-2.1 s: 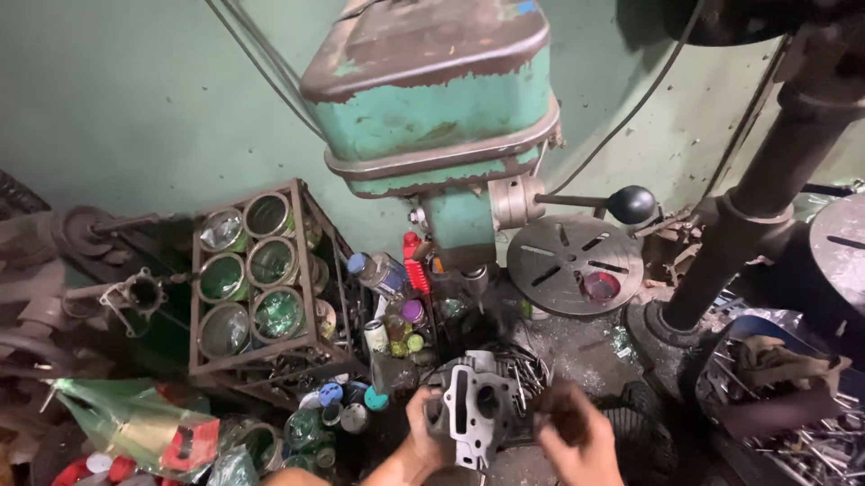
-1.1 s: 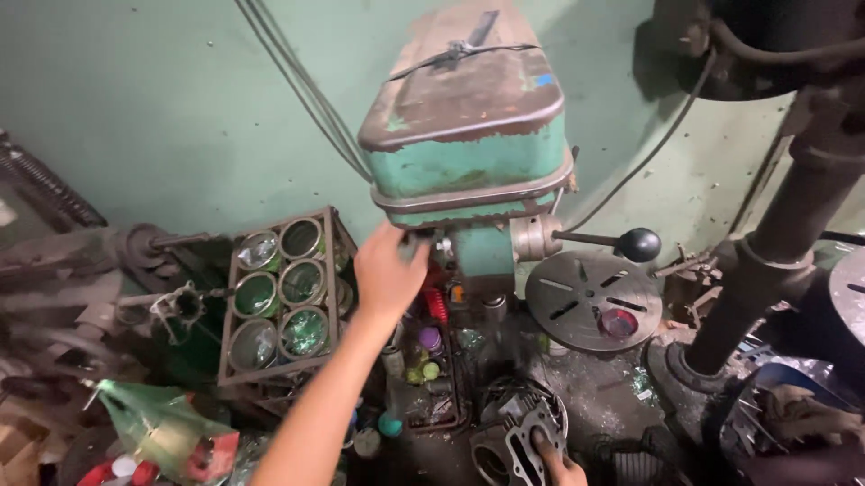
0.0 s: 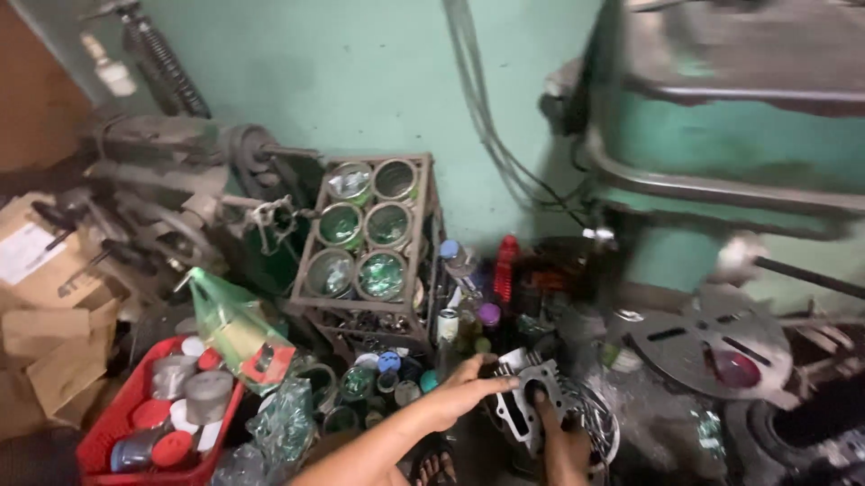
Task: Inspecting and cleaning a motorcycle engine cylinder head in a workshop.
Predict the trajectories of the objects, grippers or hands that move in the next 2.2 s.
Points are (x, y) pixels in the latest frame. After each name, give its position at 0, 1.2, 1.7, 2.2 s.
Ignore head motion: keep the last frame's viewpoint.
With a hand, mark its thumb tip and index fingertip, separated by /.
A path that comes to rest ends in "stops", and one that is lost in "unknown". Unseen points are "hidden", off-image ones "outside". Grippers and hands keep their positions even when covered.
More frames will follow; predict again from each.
silver motorcycle cylinder head: (527, 401) (292, 318) (310, 315) (366, 303)
small green plastic piece: hidden (379, 272) (387, 284) (466, 386)
left hand: (513, 383)/(502, 363) (251, 349)/(265, 324) (270, 337)/(282, 314) (319, 312)/(335, 288)
right hand: (543, 398)/(554, 399) (372, 284)/(385, 283) (410, 285)/(406, 278) (489, 386)/(480, 376)

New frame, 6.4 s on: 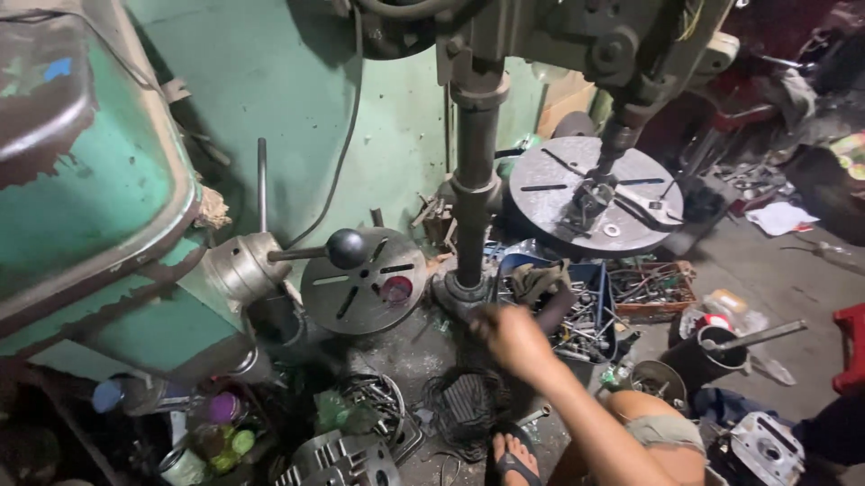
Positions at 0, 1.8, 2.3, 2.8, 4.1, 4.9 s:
silver motorcycle cylinder head: hidden hidden outside hidden outside (344, 454)
dark striped rag: (464, 402) (467, 412) (468, 329) (459, 282) (419, 364) (419, 364)
small green plastic piece: hidden hidden (312, 401) hidden (360, 402) (372, 473)
right hand: (495, 323)/(491, 314) (486, 420)/(484, 404) (496, 284)/(502, 296) (490, 214)/(491, 213) (376, 409)/(364, 399) (411, 458)/(382, 460)

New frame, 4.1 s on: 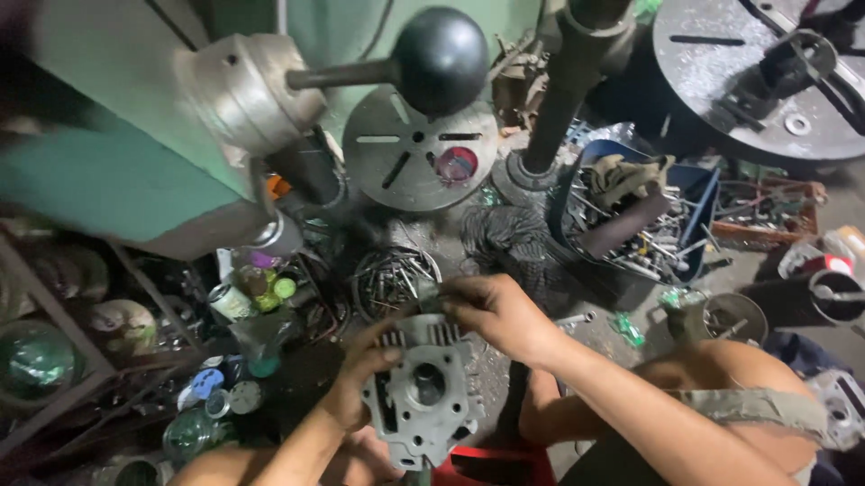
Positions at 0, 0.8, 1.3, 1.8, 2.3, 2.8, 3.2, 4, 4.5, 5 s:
silver motorcycle cylinder head: (423, 387) (409, 351) (416, 363) (417, 364) (421, 360) (420, 360) (404, 362) (394, 359) (416, 364) (415, 362)
small green plastic piece: (430, 300) (443, 381) (420, 382) (424, 381) (425, 384) (430, 383) (419, 377) (407, 390) (414, 390) (412, 383)
left hand: (389, 354)/(414, 314) (377, 329)/(382, 285) (396, 359)/(383, 282) (397, 355)/(387, 280) (397, 351)/(390, 284) (398, 355)/(393, 292) (388, 372)/(375, 300) (375, 373)/(365, 301) (434, 423)/(399, 316) (436, 421)/(402, 321)
right hand: (449, 312)/(433, 296) (488, 375)/(457, 373) (473, 408)/(444, 395) (467, 398)/(446, 391) (474, 405)/(446, 394) (473, 393)/(439, 389) (468, 385)/(430, 376) (438, 384)/(445, 304) (433, 411)/(436, 308) (445, 388)/(441, 305)

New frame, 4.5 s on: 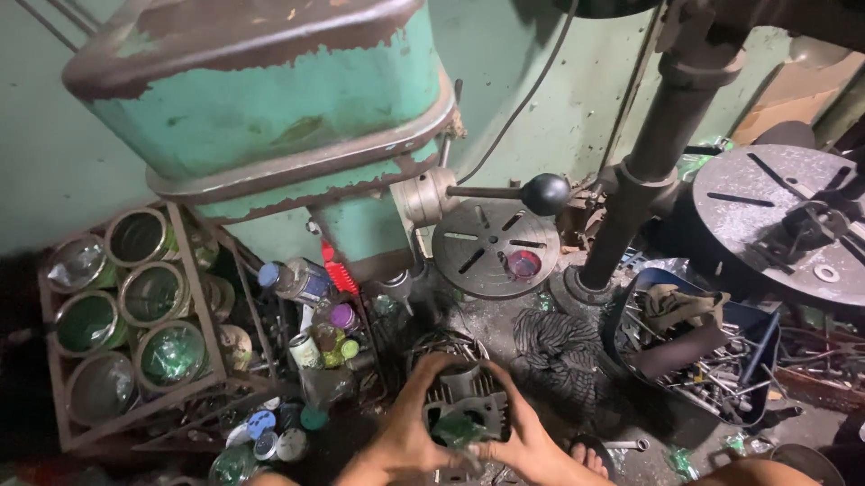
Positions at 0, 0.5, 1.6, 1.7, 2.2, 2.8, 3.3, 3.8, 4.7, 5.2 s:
silver motorcycle cylinder head: (464, 405) (461, 405) (457, 383) (457, 378) (472, 351) (487, 339) (498, 346) (491, 350) (509, 371) (507, 381)
small green plastic piece: (458, 428) (456, 423) (448, 375) (446, 369) (462, 348) (475, 337) (486, 350) (481, 355) (501, 392) (497, 403)
left hand: (474, 458)/(456, 359) (477, 454)/(459, 362) (426, 358)/(435, 347) (419, 357)/(428, 344) (432, 354)/(438, 338) (445, 356)/(450, 334) (461, 362)/(460, 347) (458, 370)/(460, 351) (489, 404)/(490, 367) (485, 416)/(490, 381)
right hand: (472, 452)/(485, 364) (482, 440)/(488, 365) (488, 376)/(482, 354) (497, 372)/(497, 339) (499, 370)/(502, 338) (516, 347)/(515, 320) (526, 356)/(528, 324) (521, 357)/(521, 324) (523, 357)/(512, 324) (517, 368)/(507, 351)

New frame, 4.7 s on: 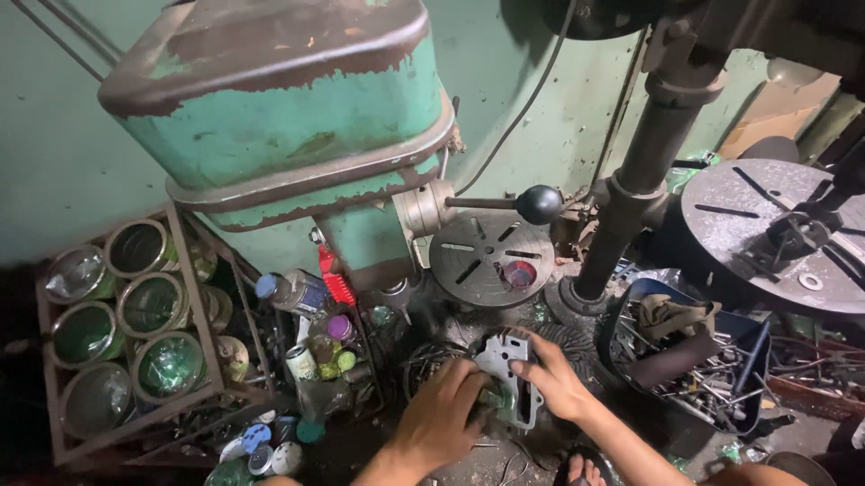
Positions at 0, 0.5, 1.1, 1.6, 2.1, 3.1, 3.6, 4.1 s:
silver motorcycle cylinder head: (504, 381) (502, 391) (502, 397) (499, 404) (499, 400) (508, 397) (506, 399) (496, 382)
small green plastic piece: (496, 401) (493, 412) (491, 415) (488, 423) (491, 421) (514, 352) stops
left hand: (484, 414)/(485, 377) (481, 426)/(485, 390) (481, 424)/(488, 390) (478, 432)/(487, 399) (478, 431)/(481, 403) (478, 435)/(497, 375) (472, 413)/(489, 365) (473, 411)/(482, 351)
right hand: (518, 366)/(507, 333) (512, 377)/(502, 360) (508, 378)/(503, 371) (507, 382)/(498, 374) (505, 380)/(496, 371) (536, 353)/(496, 370) (538, 360)/(493, 372) (541, 362)/(501, 360)

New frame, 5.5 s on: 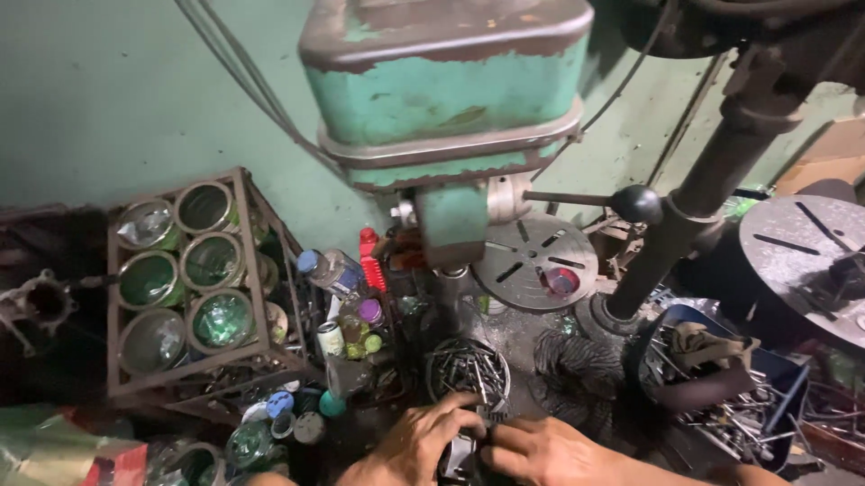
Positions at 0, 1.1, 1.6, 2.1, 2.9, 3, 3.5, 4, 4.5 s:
silver motorcycle cylinder head: (466, 448) (458, 465) (470, 461) (471, 468) (518, 315) (514, 290) (530, 265) hidden hidden
dark metal hand tool: hidden hidden hidden hidden (629, 298) (621, 301) (611, 288) (538, 310) (534, 310)
left hand: (469, 476)/(473, 420) outside/(464, 438) (465, 484)/(472, 444) (459, 484)/(468, 450) (547, 341)/(503, 305) (542, 311)/(492, 286) (546, 299)/(494, 266) (230, 326)/(233, 307) (215, 327)/(217, 322)
right hand: (513, 482)/(497, 455) (515, 478)/(507, 463) outside/(508, 476) unknown

